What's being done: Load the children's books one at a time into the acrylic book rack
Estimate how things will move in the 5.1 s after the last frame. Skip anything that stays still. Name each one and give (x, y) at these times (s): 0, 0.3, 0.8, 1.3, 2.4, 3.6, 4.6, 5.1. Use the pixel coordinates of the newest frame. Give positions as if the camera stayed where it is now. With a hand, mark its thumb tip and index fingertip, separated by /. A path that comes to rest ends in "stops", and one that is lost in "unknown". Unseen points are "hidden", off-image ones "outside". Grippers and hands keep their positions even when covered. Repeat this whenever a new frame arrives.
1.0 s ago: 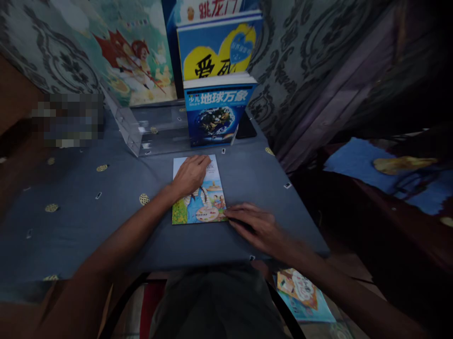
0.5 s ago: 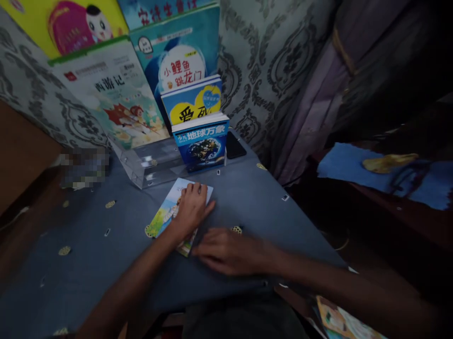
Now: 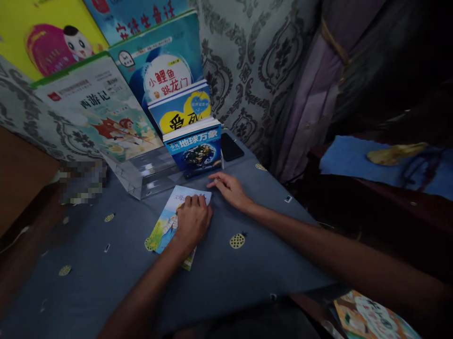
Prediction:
left hand: (206, 205)/(202, 205) (206, 204)/(203, 205) (205, 203)/(202, 206) (205, 203)/(202, 206) (204, 208)/(202, 206) (194, 257)/(196, 234) (187, 251)/(193, 239) (193, 254)/(195, 240)
right hand: (212, 181)/(207, 179) (213, 181)/(207, 181) (212, 181)/(207, 181) (213, 180)/(208, 179) (209, 196)/(206, 195) (199, 197)/(193, 189) stops

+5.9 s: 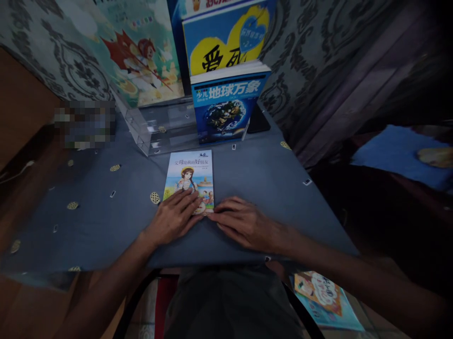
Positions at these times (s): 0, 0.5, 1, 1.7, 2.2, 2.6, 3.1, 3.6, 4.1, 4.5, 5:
paperback with straw-hat girl cover: (189, 182) (190, 183) (194, 180) (199, 174) (199, 175) (198, 175) (196, 174) (196, 177) stops
left hand: (201, 214)/(205, 200) (189, 201)/(193, 189) (197, 214)/(193, 182) (208, 189)/(207, 174) (214, 156)/(217, 149) (218, 173)/(218, 157) (222, 198)/(225, 179) (192, 192)/(198, 177) stops
right hand: (219, 224)/(206, 218) (217, 221)/(210, 220) (227, 212)/(213, 212) (233, 203)/(222, 202) (235, 202)/(222, 198) (231, 204)/(221, 202) (229, 206)/(220, 203) (225, 209)/(217, 205) (209, 229)/(196, 203) (203, 176)/(199, 162) (205, 160)/(200, 150)

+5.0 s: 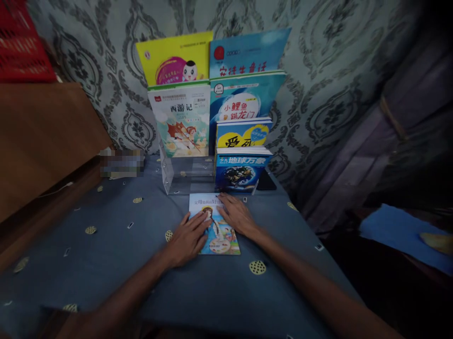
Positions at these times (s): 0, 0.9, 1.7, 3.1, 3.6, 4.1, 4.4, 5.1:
paperback with straw-hat girl cover: (212, 223) (209, 222) (213, 225) (204, 209) (197, 213) (180, 171) (179, 171) (180, 154)
left hand: (205, 236)/(214, 220) (201, 210)/(197, 198) (197, 202)/(194, 191) (181, 191)/(183, 182) (173, 203)/(176, 203) (152, 166)/(160, 172) (154, 166)/(162, 168) (160, 148)/(160, 141)
right hand: (219, 207)/(215, 197) (218, 235)/(216, 216) (218, 206)/(217, 196) (218, 201)/(210, 201) (215, 215)/(216, 227) (200, 182)/(189, 168) (200, 176)/(189, 168) (195, 151)/(195, 139)

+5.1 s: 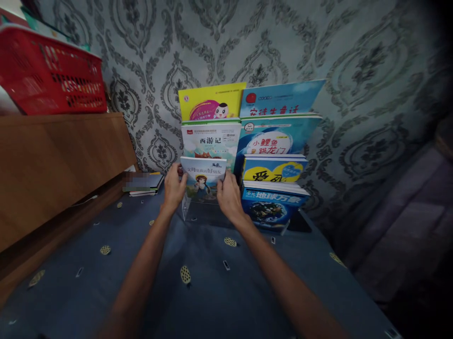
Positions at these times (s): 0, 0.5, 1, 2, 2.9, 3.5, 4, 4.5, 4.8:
plain gray-blue notebook: (143, 181) (143, 181) (143, 181) (143, 181) (144, 181) (144, 184) (142, 188) (142, 220) (146, 232)
left hand: (185, 174)/(185, 168) (187, 178)/(186, 176) (189, 180)/(187, 177) (190, 173)/(179, 160) (164, 188)/(154, 180) (152, 193)/(152, 190) (147, 197)/(150, 197) (149, 237)/(153, 238) (157, 236)/(156, 235)
right hand: (219, 181)/(220, 169) (217, 190)/(221, 174) (218, 190)/(221, 175) (220, 185)/(223, 167) (187, 262)/(172, 256) (202, 269)/(188, 262) (199, 270)/(188, 270) stops

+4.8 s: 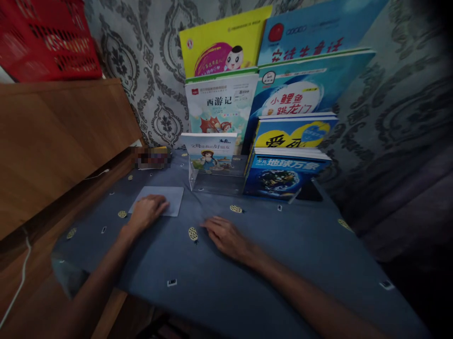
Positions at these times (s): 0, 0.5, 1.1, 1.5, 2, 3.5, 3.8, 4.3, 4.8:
plain gray-blue notebook: (157, 201) (172, 213) (228, 232) (226, 232) (226, 231) (229, 232) (232, 234) (229, 234) (229, 230)
left hand: (168, 204)/(166, 203) (164, 204)/(163, 195) (208, 214)/(209, 203) (180, 204)/(177, 195) (207, 209)/(215, 202) (216, 218)/(212, 212) (226, 226)/(225, 218) (242, 268)/(239, 237) (237, 253)/(239, 249)
right hand: (208, 231)/(198, 229) (229, 239)/(216, 236) (242, 222)/(233, 215) (273, 217)/(266, 210) (213, 222)/(206, 209) (253, 227)/(250, 214) (252, 229)/(243, 217) (244, 238)/(236, 226) (245, 230)/(238, 231)

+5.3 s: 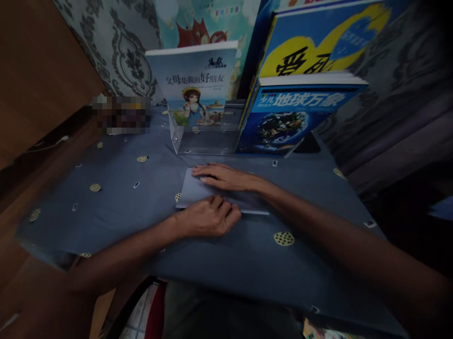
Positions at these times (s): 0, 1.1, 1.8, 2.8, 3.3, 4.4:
plain gray-blue notebook: (220, 192) (245, 176) (238, 194) stops
left hand: (228, 211)/(232, 207) (224, 147)/(216, 162) (219, 177)/(221, 174) (219, 178)/(221, 173) (222, 195)/(224, 174) unknown
right hand: (199, 180)/(188, 176) (279, 176)/(266, 179) (252, 188)/(267, 197) (258, 173)/(250, 163) (256, 178)/(249, 163) (276, 204)/(258, 192)

